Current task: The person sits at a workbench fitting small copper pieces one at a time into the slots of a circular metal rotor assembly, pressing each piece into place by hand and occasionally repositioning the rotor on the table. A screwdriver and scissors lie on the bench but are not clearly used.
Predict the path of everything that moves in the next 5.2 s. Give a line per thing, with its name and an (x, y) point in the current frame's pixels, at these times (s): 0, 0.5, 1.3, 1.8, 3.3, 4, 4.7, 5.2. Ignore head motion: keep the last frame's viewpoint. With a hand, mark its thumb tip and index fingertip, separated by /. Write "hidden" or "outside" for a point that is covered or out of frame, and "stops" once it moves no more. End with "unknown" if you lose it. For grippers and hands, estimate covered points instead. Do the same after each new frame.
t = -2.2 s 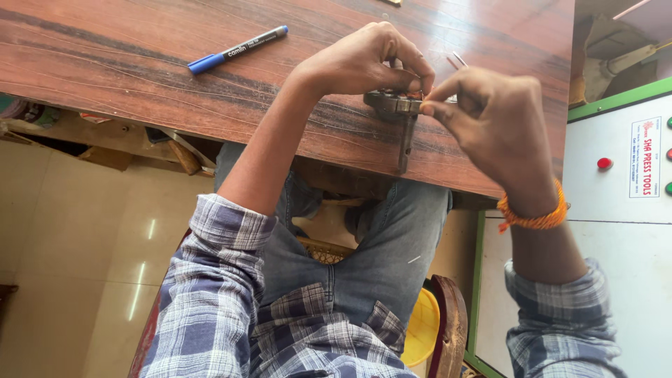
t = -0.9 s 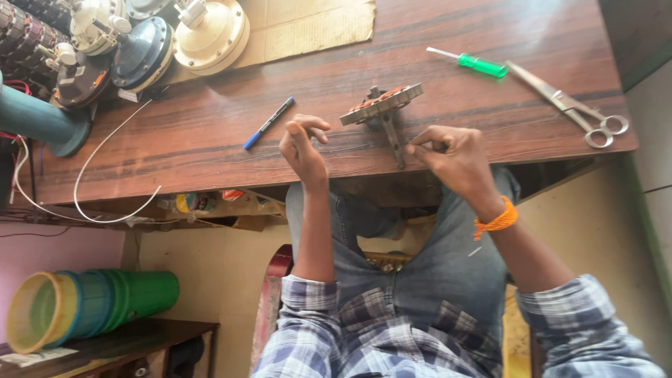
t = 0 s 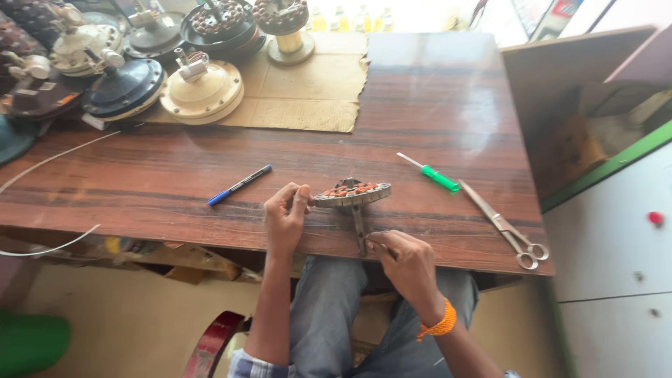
circular metal rotor with copper coils and shaft: (352, 195) (348, 197) (356, 195) (357, 192) (370, 189) (381, 198) stops
left hand: (305, 186)/(310, 201) (306, 188)/(305, 204) (314, 186)/(316, 199) (314, 181)/(317, 194) (329, 182)/(328, 189) (332, 195)/(334, 204) (318, 202)/(326, 210) (373, 221)/(358, 185)
right hand: (374, 242)/(371, 235) (368, 244)/(367, 239) (374, 243)/(374, 237) (376, 238)/(376, 233) (393, 229)/(396, 225) (407, 235)/(409, 239) (418, 240)/(424, 226) (385, 222)/(387, 208)

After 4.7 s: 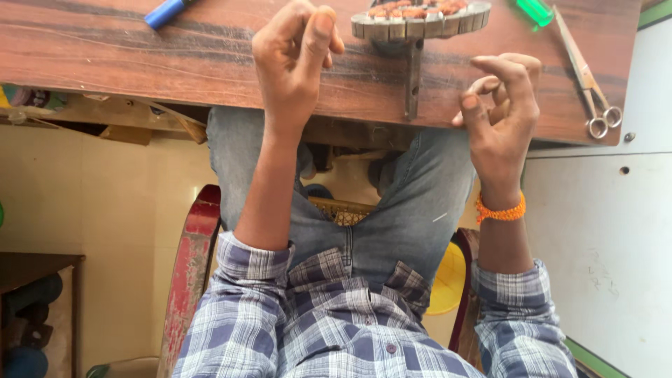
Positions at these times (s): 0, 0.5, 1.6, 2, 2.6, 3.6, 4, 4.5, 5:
circular metal rotor with copper coils and shaft: (420, 22) (426, 22) (435, 24) (437, 25) (439, 25) (435, 22) (421, 24) (424, 17) (436, 18)
left hand: (324, 20)/(333, 38) (425, 59)/outside (433, 46)/(434, 1) (435, 45)/(436, 1) (431, 46)/(431, 6) outside (419, 8)/(433, 4) (422, 3)/(430, 4) outside/(430, 11)
right hand: (465, 91)/(471, 71) (420, 64)/(426, 40) outside outside/(528, 2) outside outside outside (430, 70)/(428, 61) (450, 75)/(448, 75)

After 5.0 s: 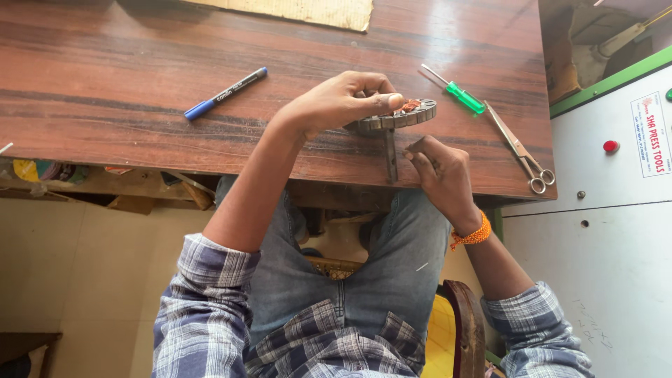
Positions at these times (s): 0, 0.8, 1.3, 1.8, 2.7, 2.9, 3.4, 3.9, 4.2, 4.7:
left hand: (400, 104)/(393, 110) (406, 133)/(413, 104) (398, 138)/(401, 107) (392, 139)/(403, 108) (392, 112)/(402, 106) (400, 101)/(401, 99) (408, 132)/(405, 98) (396, 137)/(401, 107) stops
right hand: (414, 152)/(413, 152) (456, 165)/(457, 164) (441, 103)/(441, 106) (426, 61)/(428, 66) (414, 110)/(419, 103) (401, 138)/(405, 131) (428, 151)/(425, 151) (421, 125)/(423, 123) (422, 119)/(425, 120) (426, 97)/(425, 98)

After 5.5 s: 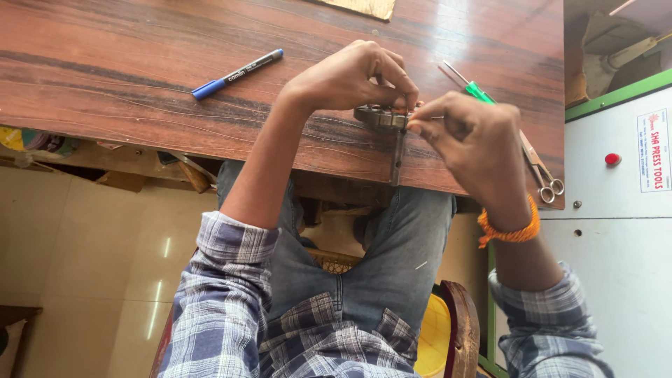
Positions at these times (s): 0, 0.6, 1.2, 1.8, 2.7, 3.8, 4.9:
circular metal rotor with copper coils and shaft: (395, 117) (414, 134) (421, 99) (419, 100) (412, 103) (416, 101) (420, 102)
left hand: (406, 107)/(417, 99) (426, 148)/(430, 102) (431, 113)/(444, 82) (421, 113)/(422, 84) (407, 117)/(415, 87) (412, 113)/(417, 88) (415, 110)/(421, 89)
right hand: (415, 124)/(419, 114) (421, 169)/(417, 167) (450, 128)/(453, 126) (464, 121)/(462, 118) (450, 89)/(450, 89) (452, 83)/(458, 81) (463, 110)/(474, 106)

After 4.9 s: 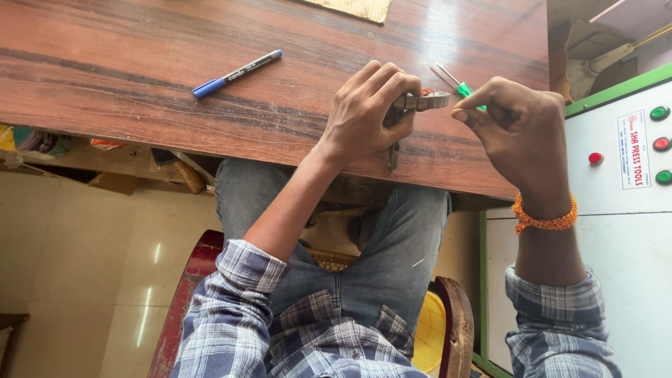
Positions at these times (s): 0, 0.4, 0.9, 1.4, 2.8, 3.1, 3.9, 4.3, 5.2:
circular metal rotor with copper coils and shaft: (414, 102) (414, 102) (415, 104) (412, 101) (411, 100) (406, 101) (407, 102) (404, 103) (397, 98)
left hand: (409, 110)/(415, 89) (410, 109)/(414, 88) (409, 113)/(413, 93) (421, 117)/(414, 88) (402, 109)/(404, 89) (406, 113)/(421, 88) (416, 118)/(403, 90) (410, 87)/(415, 80) (402, 88)/(412, 80)
right hand: (455, 109)/(465, 104) (457, 85)/(464, 86) (458, 90)/(465, 94) (430, 47)/(434, 48) (392, 139)/(396, 139) (437, 126)/(434, 124) (430, 56)/(431, 58) (419, 54)/(424, 53) (407, 119)/(411, 114)

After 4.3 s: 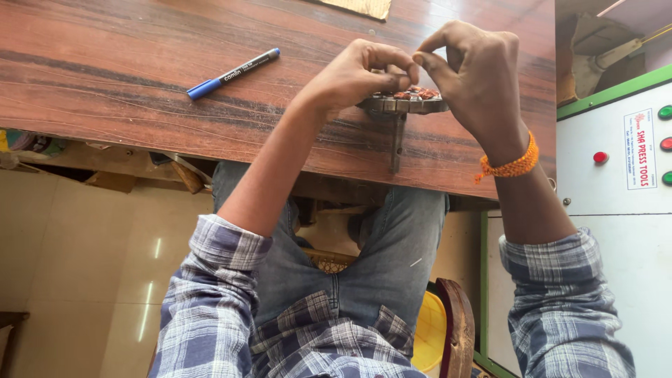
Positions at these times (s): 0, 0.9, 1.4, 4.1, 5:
left hand: (411, 87)/(417, 79) (402, 87)/(413, 79) (397, 94)/(410, 84) unknown
right hand: (421, 52)/(426, 51) (408, 119)/(412, 115) (418, 138)/(416, 132) (397, 174)/(393, 165) (421, 158)/(419, 166)

